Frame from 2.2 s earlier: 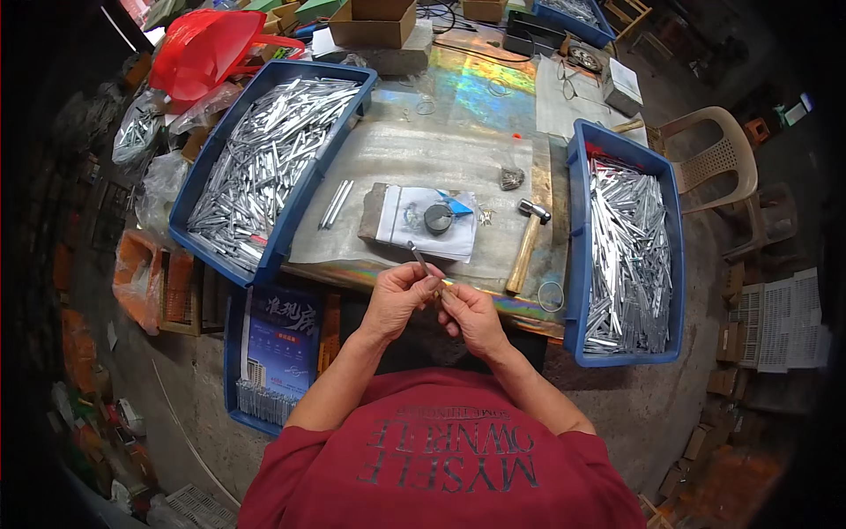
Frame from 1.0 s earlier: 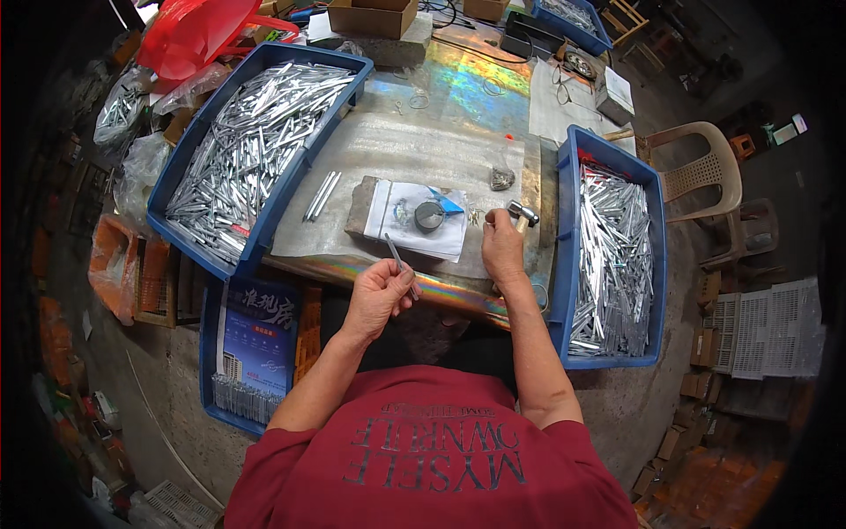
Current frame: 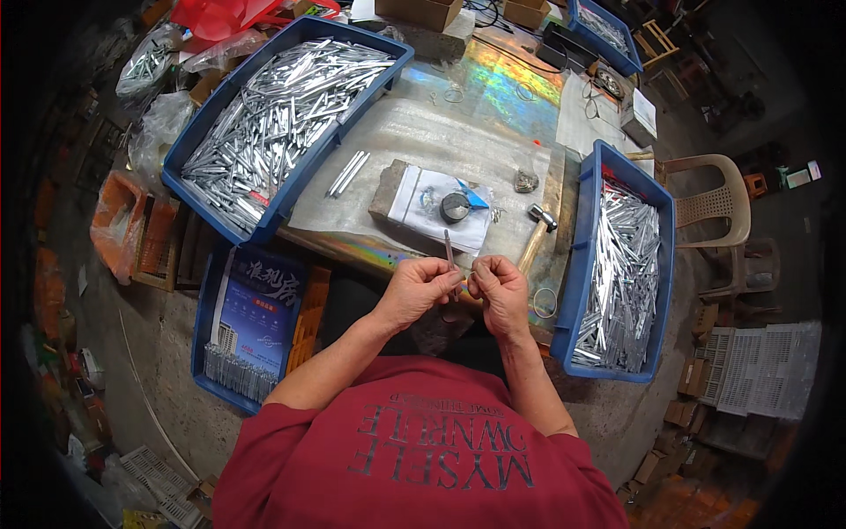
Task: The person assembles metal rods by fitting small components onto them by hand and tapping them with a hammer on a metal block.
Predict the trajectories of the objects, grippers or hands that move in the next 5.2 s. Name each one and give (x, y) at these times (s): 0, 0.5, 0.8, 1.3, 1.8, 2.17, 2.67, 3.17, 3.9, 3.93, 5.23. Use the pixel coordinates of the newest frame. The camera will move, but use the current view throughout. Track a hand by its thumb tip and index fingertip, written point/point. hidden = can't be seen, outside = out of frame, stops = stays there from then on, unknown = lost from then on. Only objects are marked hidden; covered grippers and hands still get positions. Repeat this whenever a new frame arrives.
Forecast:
slim silver metal rod: (451, 261) (447, 263) (436, 255) (429, 254) (432, 266) (435, 265) (429, 247) (427, 193) (444, 198) (445, 200) (468, 216)
left hand: (461, 271)/(462, 283) (454, 275)/(453, 283) (442, 259)/(447, 262) (439, 257)/(444, 261) (446, 272)/(447, 268) (448, 269)/(451, 267) (438, 248)/(442, 247) (439, 199)/(442, 200) (451, 205)/(447, 203) (452, 206)/(448, 203) (462, 209)/(462, 204)
right hand: (482, 265)/(477, 267) (464, 278)/(470, 278) (467, 276)/(461, 286) (464, 275)/(455, 283) unknown

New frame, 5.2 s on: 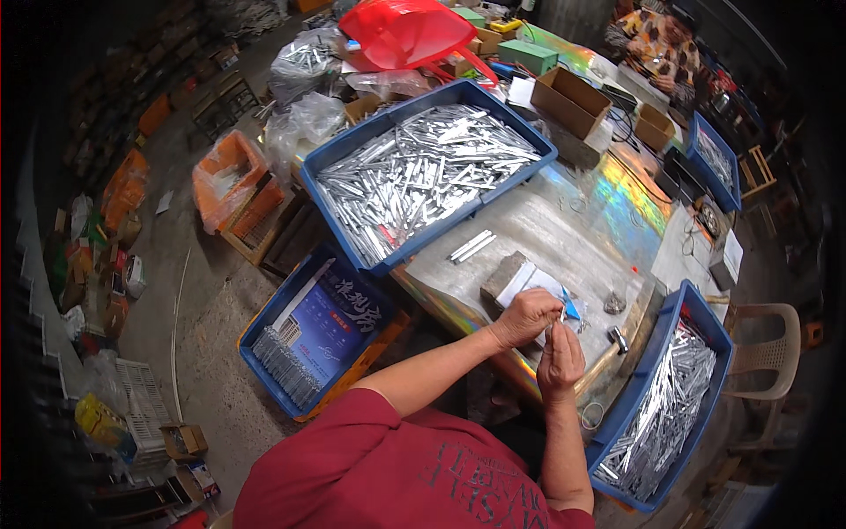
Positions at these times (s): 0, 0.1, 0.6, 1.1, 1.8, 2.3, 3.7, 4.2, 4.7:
wooden-handled hammer: (601, 364) (601, 364) (603, 361) (609, 364) (589, 345) (584, 346) (604, 364) stops
slim silver metal rod: (560, 319) (562, 315) (558, 325) (556, 326) (554, 325) (555, 329) (552, 329) (555, 371) (553, 379)
left hand: (557, 311)/(559, 306) (560, 311)/(560, 306) (563, 314)/(562, 309) (562, 312)/(562, 309) (557, 314)/(558, 309) (557, 314)/(559, 310) (556, 320)/(557, 316) (553, 365)/(551, 360) (550, 377)/(546, 370)
right hand: (552, 333)/(559, 322) (548, 335)/(555, 323) (595, 362)/(610, 351) (599, 374)/(600, 372) (581, 378)/(603, 347) (582, 375)/(601, 344) (593, 376)/(606, 368) (546, 377)/(558, 362) (554, 377)/(559, 373)

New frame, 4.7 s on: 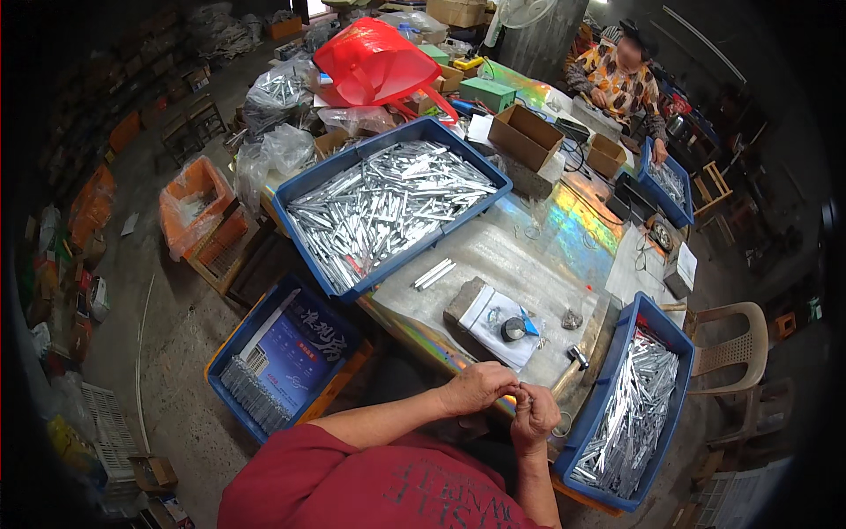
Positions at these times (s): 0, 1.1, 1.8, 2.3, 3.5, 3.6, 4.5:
slim silver metal rod: (520, 390) (431, 271) stops
slim silver metal rod: hidden hidden hidden (386, 235) (498, 365) stops
left hand: (516, 389)/(512, 384) (437, 287)/(428, 286) (364, 257)/(362, 256) (386, 239)/(383, 238) (503, 370)/(505, 368) stops
right hand: (519, 388)/(525, 384) (518, 393)/(511, 385) (507, 401)/(501, 394) (508, 397)/(501, 393) (501, 391)/(492, 391) (501, 392)/(490, 394) (508, 387)/(494, 395)

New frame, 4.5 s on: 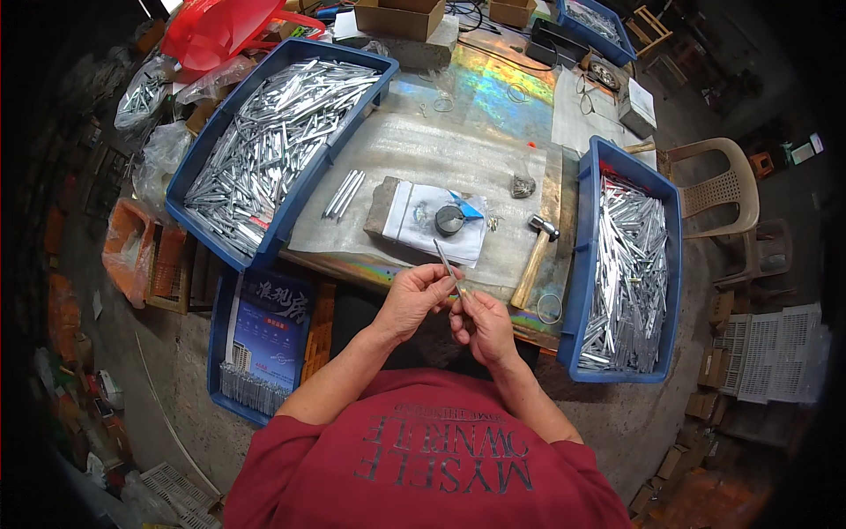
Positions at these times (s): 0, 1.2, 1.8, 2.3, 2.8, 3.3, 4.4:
slim silver metal rod: (449, 268) (428, 259) (426, 261) (436, 267) (433, 271) (446, 274) (454, 282)
left hand: (453, 278)/(460, 275) (440, 269)/(442, 276) (436, 272)/(439, 277) (447, 275)/(449, 287) (443, 278)/(446, 288) (454, 283)/(460, 289) (457, 295)/(454, 302)
right hand: (469, 291)/(457, 305) (507, 214)/(510, 214) (514, 222)/(516, 221) (510, 222)/(510, 218) (518, 219)/(519, 216) (497, 256)/(496, 262) (466, 294)/(468, 295)

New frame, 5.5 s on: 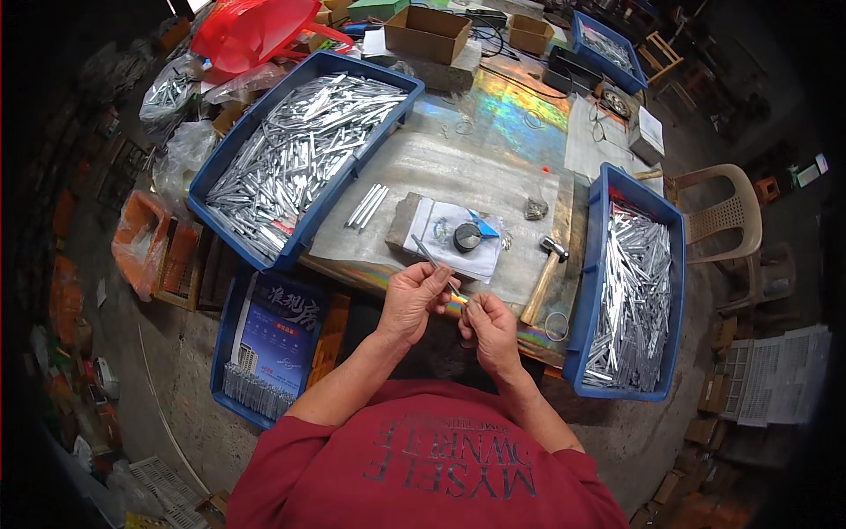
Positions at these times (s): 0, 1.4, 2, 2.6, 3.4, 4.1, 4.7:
slim silver metal rod: (436, 266) (442, 223) (449, 221) (482, 244) (479, 238) (480, 253) (481, 255)
left hand: (443, 269)/(447, 273) (453, 228)/(455, 229) (458, 226)/(461, 226) (471, 237)/(470, 232) (474, 240)/(473, 235) (479, 241)/(473, 236) (480, 243)/(476, 238)
right hand: (473, 300)/(468, 308) (481, 290)/(470, 290) (485, 303)/(477, 305) (498, 258)/(495, 250) (477, 242)/(480, 233) (522, 275)/(535, 259) (545, 291)/(557, 284)

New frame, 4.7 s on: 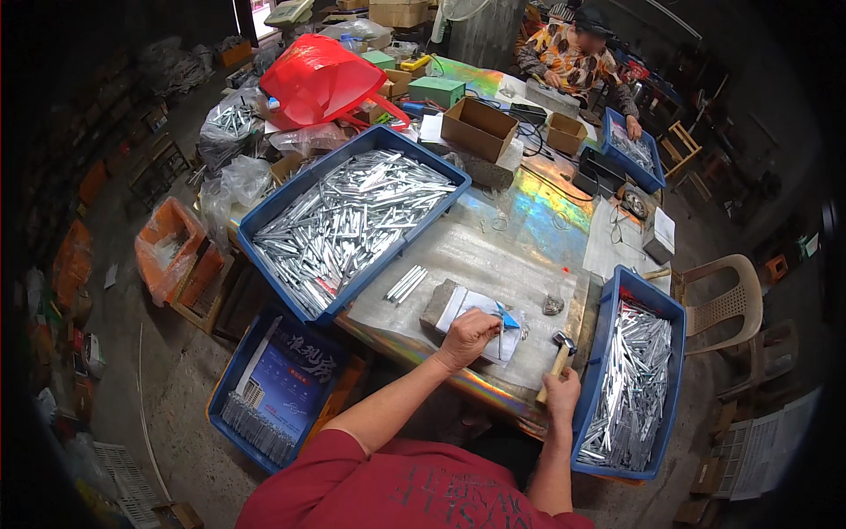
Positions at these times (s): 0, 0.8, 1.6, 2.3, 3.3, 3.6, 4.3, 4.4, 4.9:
wooden-handled hammer: (555, 366) (533, 348) (574, 331) (556, 358) (549, 363) stops
slim silver metal rod: (501, 339) (501, 335) (500, 334) (499, 319) (505, 389) (515, 385) (487, 361) (465, 336) (399, 284)
left hand: (502, 328)/(499, 323) (499, 325)/(497, 320) (499, 326)/(498, 323) (499, 313)/(496, 309) (501, 380)/(502, 375) (504, 387)/(504, 381) (475, 365)/(473, 362) (453, 344)/(450, 341) (402, 288)/(395, 288)
right hand: (551, 375)/(563, 369) (534, 380)/(547, 349) (557, 371)/(573, 337) (557, 362)/(557, 350) (502, 383)/(508, 374) (511, 382)/(516, 379) (520, 370)/(505, 371) (522, 373)/(506, 375) (515, 379)/(502, 383)

